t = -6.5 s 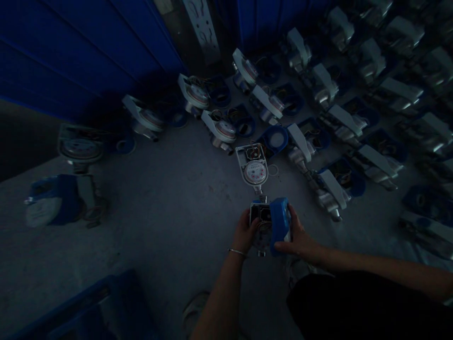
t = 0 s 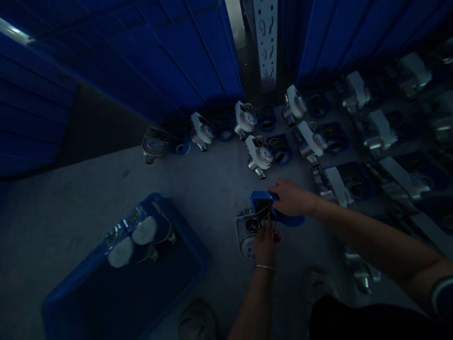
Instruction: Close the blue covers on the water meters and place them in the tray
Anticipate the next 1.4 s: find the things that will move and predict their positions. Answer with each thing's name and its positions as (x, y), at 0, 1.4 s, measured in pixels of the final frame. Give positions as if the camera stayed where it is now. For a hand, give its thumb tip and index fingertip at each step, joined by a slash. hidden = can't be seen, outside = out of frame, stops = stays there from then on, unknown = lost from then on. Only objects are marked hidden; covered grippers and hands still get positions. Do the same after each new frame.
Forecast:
right hand: (275, 203)/(272, 198) (283, 210)/(280, 209)

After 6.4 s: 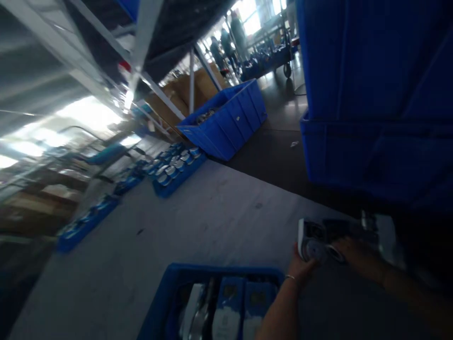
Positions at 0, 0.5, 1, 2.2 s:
water meter with blue cover: (315, 242) (328, 275) (332, 283) (334, 272)
left hand: (319, 262)/(301, 242) (334, 299)/(309, 275) (320, 269)/(309, 258) (318, 262)/(314, 271)
right hand: (344, 251)/(331, 248) (351, 272)/(342, 258) (312, 263)/(311, 263) (354, 257)/(354, 245)

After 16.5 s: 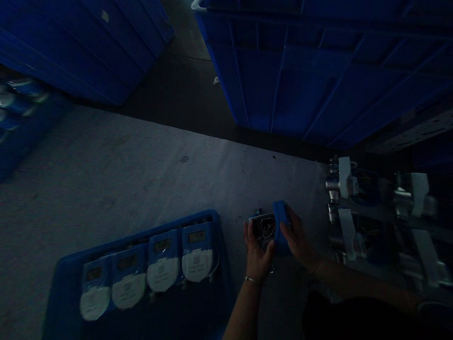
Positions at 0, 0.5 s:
left hand: (267, 239)/(251, 223) (256, 230)/(251, 219)

